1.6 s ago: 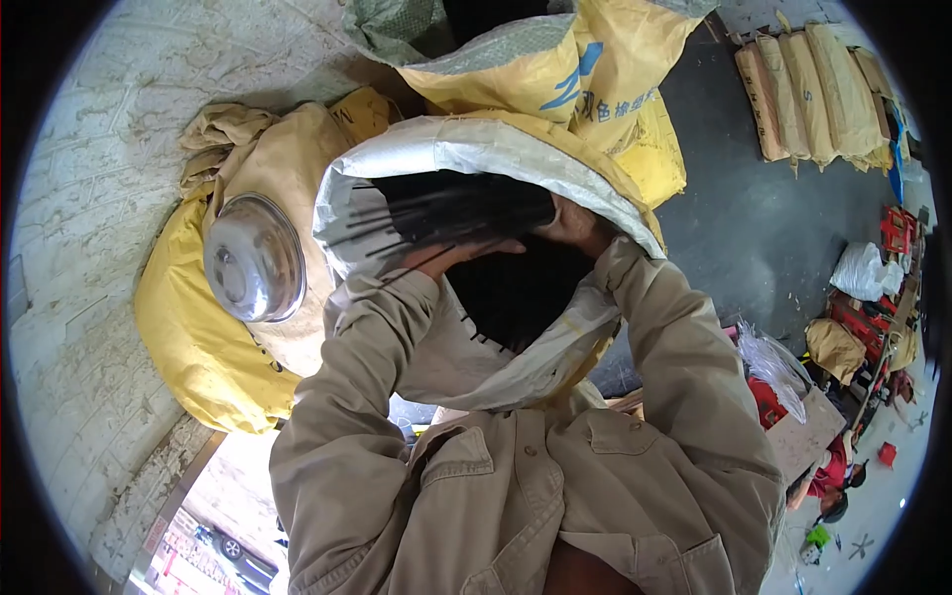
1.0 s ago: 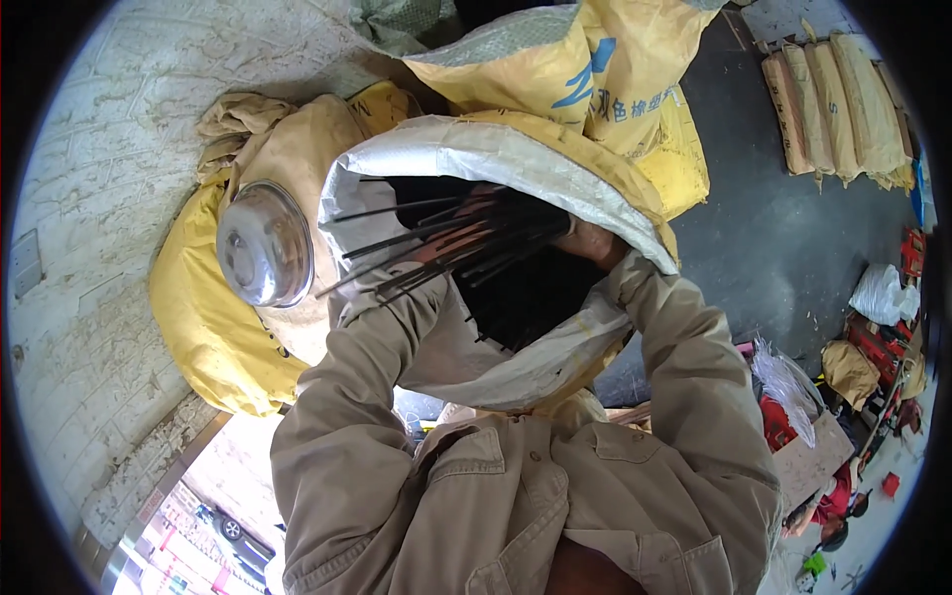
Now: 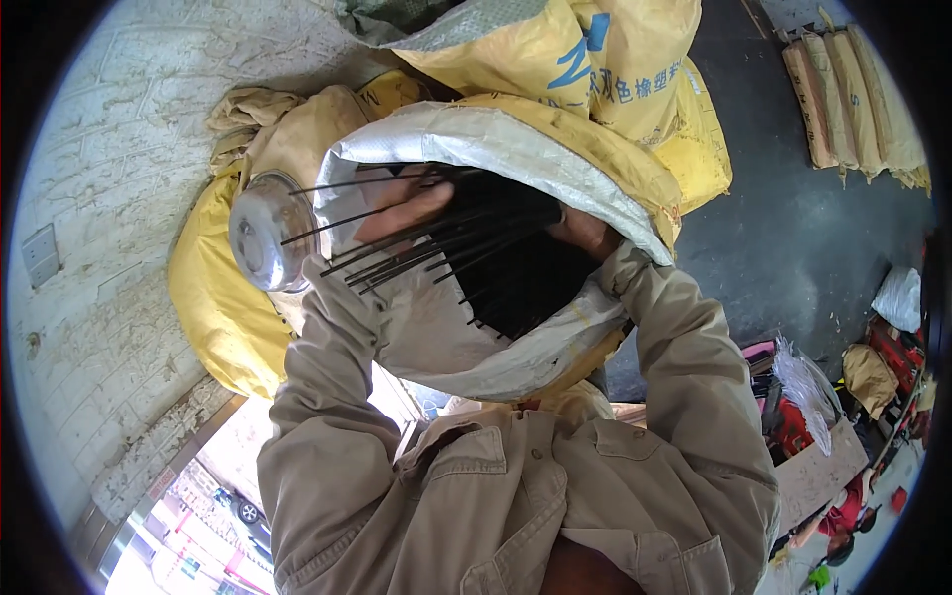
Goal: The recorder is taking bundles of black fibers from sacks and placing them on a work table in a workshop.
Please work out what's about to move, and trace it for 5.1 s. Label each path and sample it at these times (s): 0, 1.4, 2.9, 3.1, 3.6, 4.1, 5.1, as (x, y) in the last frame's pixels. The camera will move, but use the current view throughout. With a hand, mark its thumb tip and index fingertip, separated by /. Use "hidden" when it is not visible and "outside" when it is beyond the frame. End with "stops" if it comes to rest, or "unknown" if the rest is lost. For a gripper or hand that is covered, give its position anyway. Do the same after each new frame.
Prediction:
large bundle of black fiber rods: (476, 226) (470, 206) outside outside outside outside hidden
left hand: (443, 190)/(457, 168) (314, 229)/(427, 163) (624, 214)/(568, 75) (604, 181)/(567, 102) (592, 158)/(572, 110) (609, 170)/(573, 80) unknown
right hand: (537, 218)/(538, 176) (538, 204)/(539, 168) (486, 160)/(516, 76) (446, 189)/(507, 49) (538, 191)/outside (496, 156)/(505, 85) unknown

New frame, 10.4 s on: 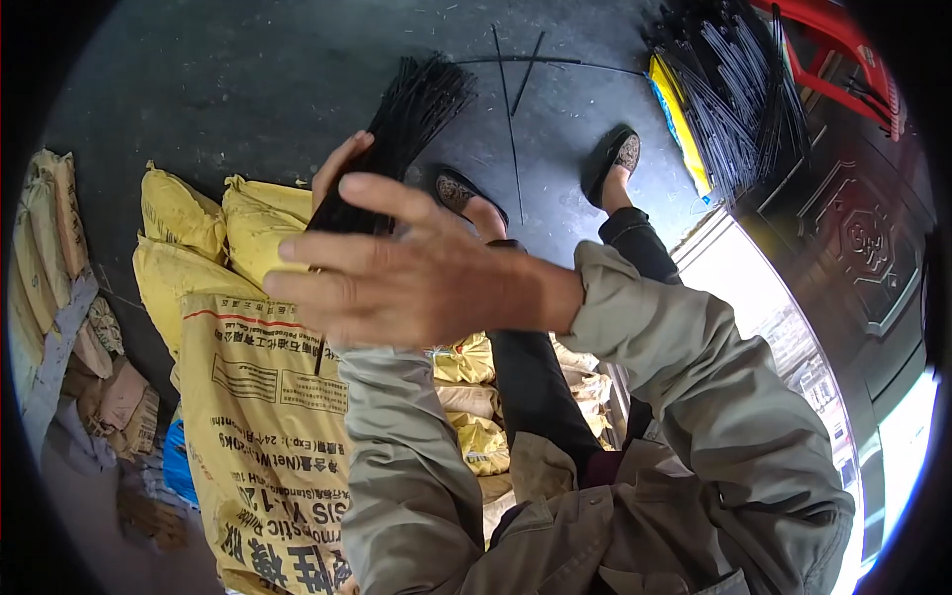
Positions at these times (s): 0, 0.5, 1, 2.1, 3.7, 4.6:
large bundle of black fiber rods: (384, 156) (381, 143) (392, 140) (380, 141) (384, 136) (373, 145)
single black fiber rod: (553, 59) (553, 59) (556, 62) (579, 114) hidden (540, 106)
left hand: (396, 178)/(353, 139) (392, 197)/(332, 150) (343, 264)/(315, 202) (323, 268)/(304, 186) (352, 244)/(314, 191) (318, 262)/(288, 183)
right hand: (336, 328)/(331, 323) (393, 238)/(382, 225) (598, 75)/(600, 61) (563, 193)/(560, 191) unknown

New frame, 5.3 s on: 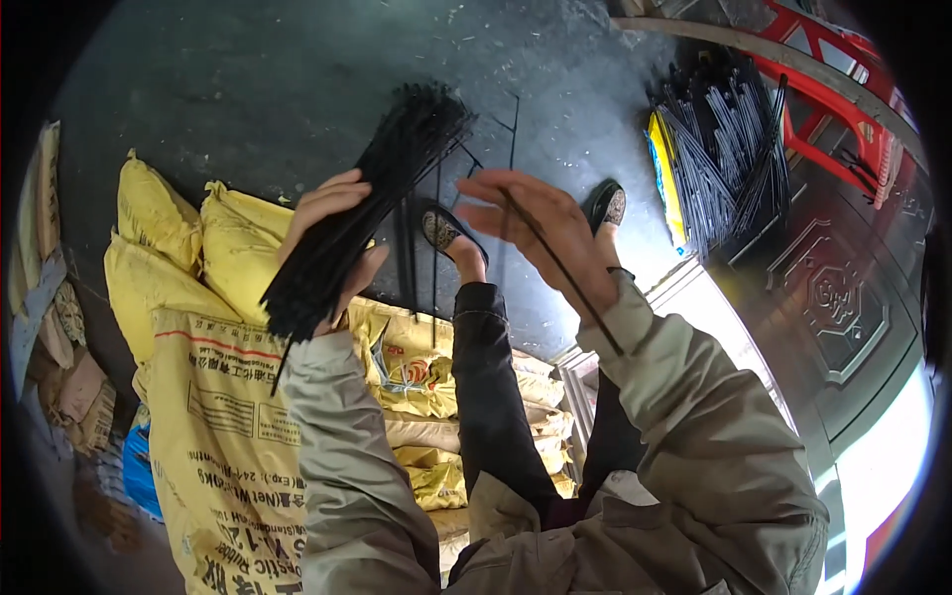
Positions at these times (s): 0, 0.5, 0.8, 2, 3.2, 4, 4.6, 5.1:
large bundle of black fiber rods: (357, 216) (374, 214) (378, 211) (380, 239) (846, 504) hidden hidden hidden
single black fiber rod: (543, 245) (446, 227) (431, 233) hidden hidden hidden hidden hidden
single black fiber rod: (510, 164) (456, 164) (459, 162) hidden hidden hidden hidden hidden
left hand: (393, 245)/(359, 192) (398, 241)/(367, 175) (396, 243)/(370, 175) (310, 283)/(289, 275) (487, 496)/(459, 453) unknown
right hand: (521, 189)/(488, 182) (460, 201)/(432, 149) (441, 220)/(418, 187) (404, 388)/(312, 290) (852, 514)/(862, 523) unknown

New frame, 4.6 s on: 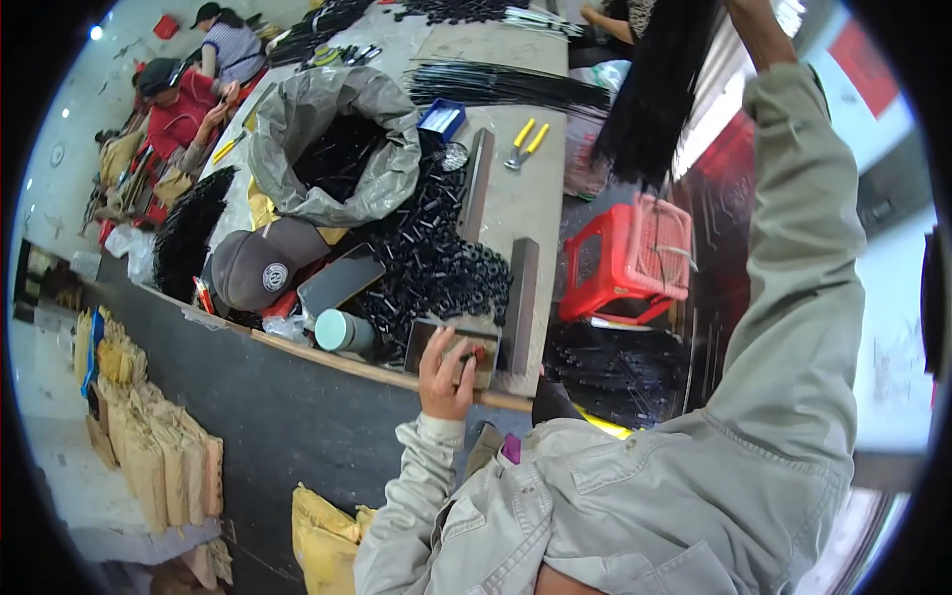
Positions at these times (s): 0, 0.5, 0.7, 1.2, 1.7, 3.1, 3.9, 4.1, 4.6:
large bundle of black fiber rods: (662, 74) (486, 12) (505, 54) (506, 95) (501, 96) hidden hidden hidden hidden
left hand: (468, 362)/(466, 343) (453, 365)/(449, 354) (460, 367)/(455, 357) (461, 373)/(457, 366) (464, 371)/(459, 364) (463, 549)/(461, 544) outside outside outside
right hand: outside outside (593, 22)/(591, 22) (604, 89)/(600, 92) (608, 92)/(599, 111) (483, 247)/(476, 293) outside outside outside

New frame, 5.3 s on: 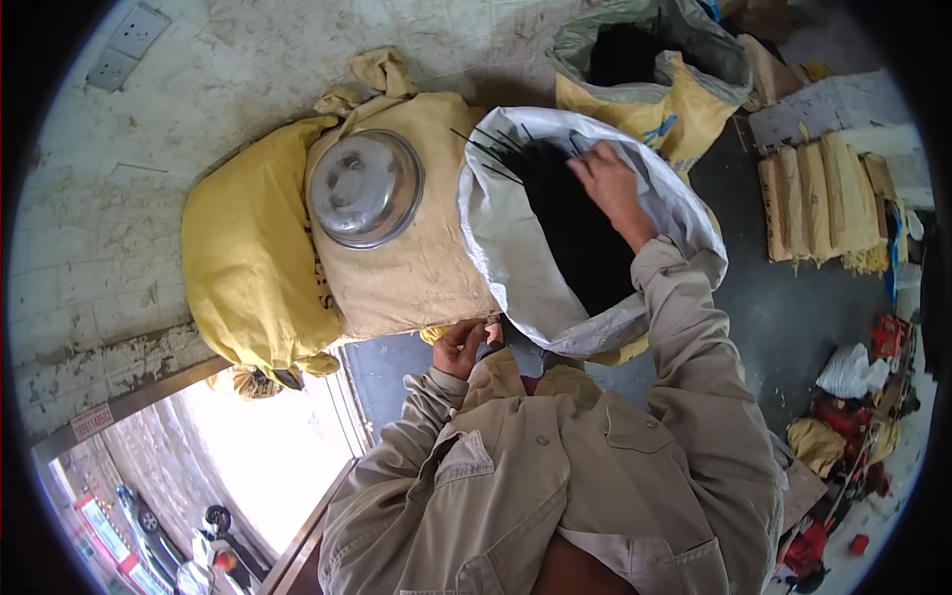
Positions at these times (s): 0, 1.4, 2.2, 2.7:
small bundle of black fiber rods: hidden (516, 169) (511, 188) (547, 169)
left hand: (479, 329)/(483, 323) (458, 187)/(457, 171) (457, 188)/(457, 170) (447, 196)/(448, 179)
right hand: (571, 165)/(583, 159) (516, 193)/(517, 149) (512, 217)/(514, 184) (546, 182)/(546, 182)

